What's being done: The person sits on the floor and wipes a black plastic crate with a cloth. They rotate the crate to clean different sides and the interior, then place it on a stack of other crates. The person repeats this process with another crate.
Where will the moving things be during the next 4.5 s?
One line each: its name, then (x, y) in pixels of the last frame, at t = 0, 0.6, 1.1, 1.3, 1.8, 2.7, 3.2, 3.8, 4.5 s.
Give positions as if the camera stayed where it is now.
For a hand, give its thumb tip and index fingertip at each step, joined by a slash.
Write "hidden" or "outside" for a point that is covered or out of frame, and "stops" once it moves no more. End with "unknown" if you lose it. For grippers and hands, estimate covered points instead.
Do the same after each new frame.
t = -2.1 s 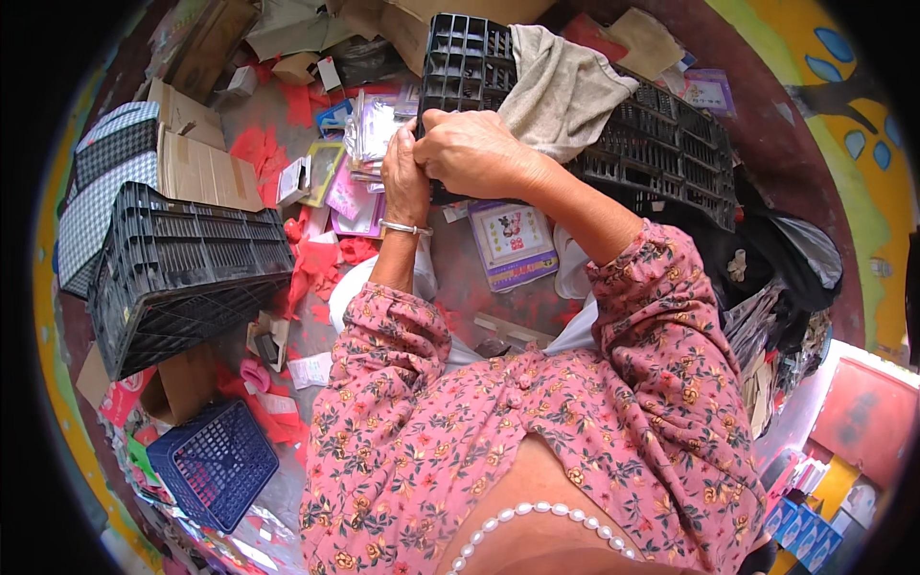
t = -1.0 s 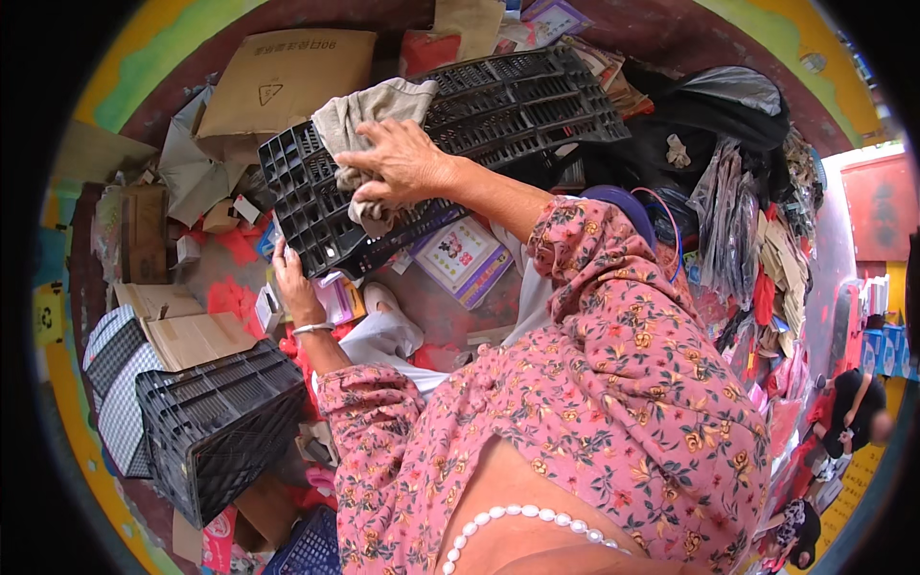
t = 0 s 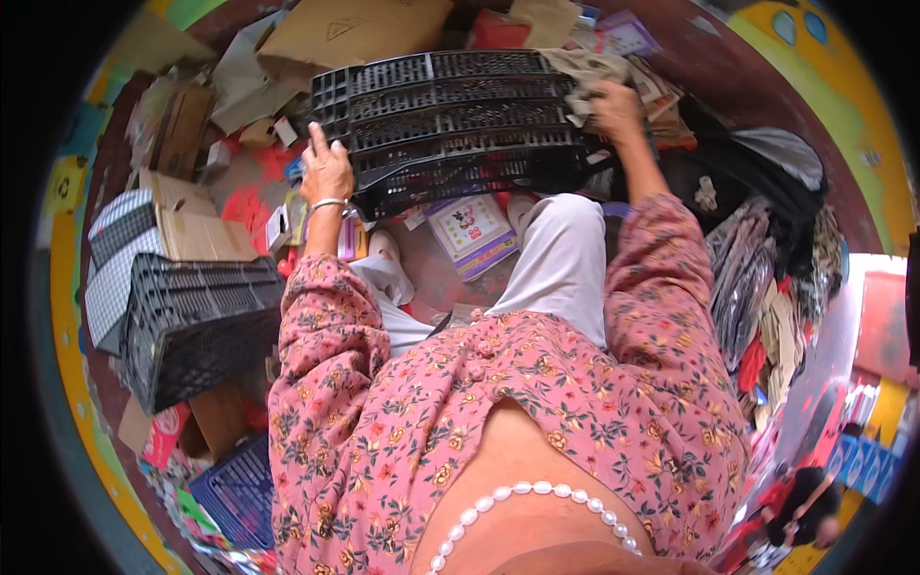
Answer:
black plastic crate: (453, 126) (463, 120) (471, 115) (471, 123) (471, 127) (486, 129) (466, 125) (472, 117) (469, 116)
beige cloth: (589, 79) (507, 76) (592, 97) (577, 93) (472, 61) (441, 96) (611, 111) (521, 102) (616, 107)
right hand: (593, 98)/(588, 87) (520, 102)/(523, 97) (614, 73)/(626, 70) (583, 84)/(598, 74) (433, 72)/(427, 64) (450, 115)/(449, 112) (622, 115)/(625, 106) (541, 124)/(538, 118) (623, 110)/(627, 98)

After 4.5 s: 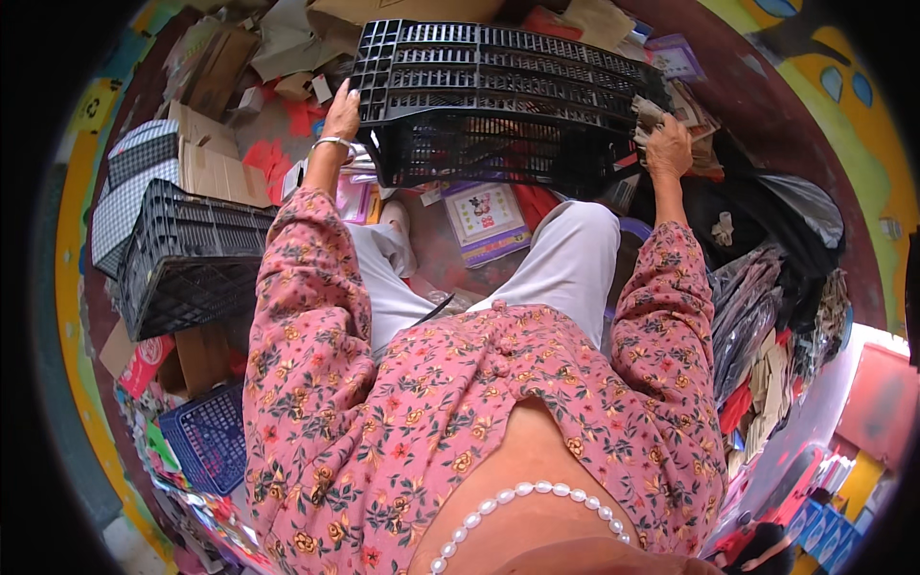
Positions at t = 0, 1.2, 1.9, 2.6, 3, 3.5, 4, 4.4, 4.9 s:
black plastic crate: (503, 103) (546, 114) (613, 123) (588, 121) (549, 103) (550, 95) (547, 98) (556, 99) (538, 101)
beige cloth: (650, 122) (556, 85) (544, 88) (535, 79) (673, 139) (677, 97) (673, 81) (689, 101) (630, 60)
left hand: (352, 85)/(354, 74) (447, 72)/(444, 41) (532, 94)/(520, 59) (520, 90)/(507, 60) (537, 104)/(538, 70) (560, 118)/(548, 79) (553, 115)/(543, 79) stops
right hand: (656, 126)/(663, 115) (554, 92)/(573, 87) (541, 89)/(563, 84) (540, 84)/(546, 88) (703, 149)/(707, 142) (683, 88)/(680, 80) (679, 67)/(675, 60) (699, 77)/(700, 71) (636, 65)/(638, 61)

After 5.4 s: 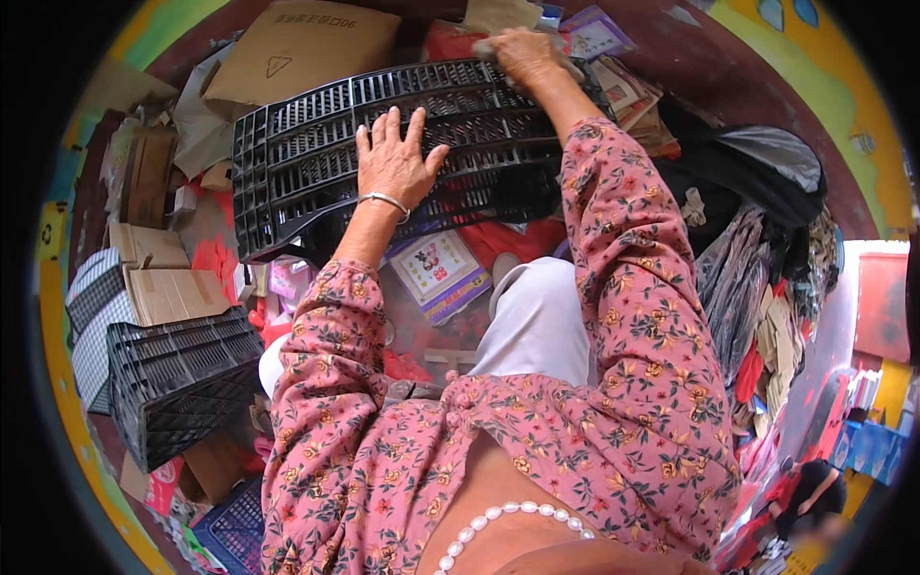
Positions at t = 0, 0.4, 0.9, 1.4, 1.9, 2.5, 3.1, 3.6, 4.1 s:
black plastic crate: (410, 151) (427, 147) (435, 145) (431, 148) (426, 145) (435, 146) (429, 149) (420, 146) (435, 146)
beige cloth: (517, 60) (472, 74) (616, 95) (518, 95) (621, 110) (527, 103) (510, 97) (599, 120) (561, 125)
left hand: (441, 146)/(417, 108) (436, 148)/(413, 110) (438, 138)/(411, 101) (428, 142)/(391, 103) (434, 132)/(396, 95) (439, 131)/(400, 94) (436, 132)/(384, 86) (422, 133)/(377, 99) (423, 135)/(380, 99)
right hand: (501, 45)/(495, 46) (394, 83)/(393, 81) (626, 75)/(620, 68) (430, 94)/(428, 92) (637, 87)/(633, 78) (494, 96)/(493, 96) (427, 89)/(422, 88) (613, 98)/(613, 90) (500, 110)/(495, 103)

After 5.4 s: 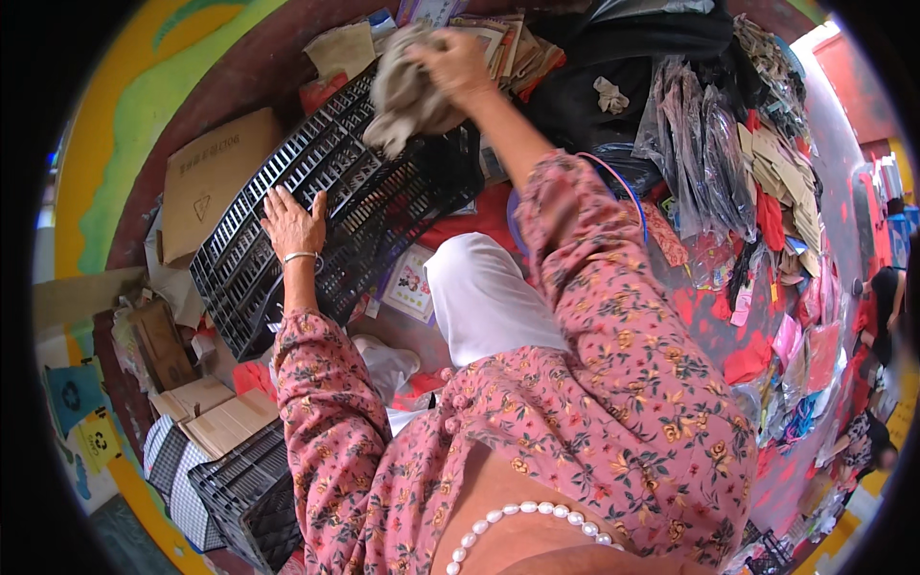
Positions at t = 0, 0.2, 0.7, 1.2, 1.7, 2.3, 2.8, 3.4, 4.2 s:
beige cloth: (407, 93) (452, 95) (398, 138) (470, 72) (443, 99) (508, 69) (461, 119) (486, 116) (463, 137)
right hand: (409, 53)/(419, 51) (459, 69)/(466, 58) (343, 149)/(354, 148) (446, 64)/(450, 53) (439, 106)/(441, 99) (485, 31)/(491, 25) (419, 93)/(424, 87) (474, 90)/(464, 86) (445, 118)/(445, 109)

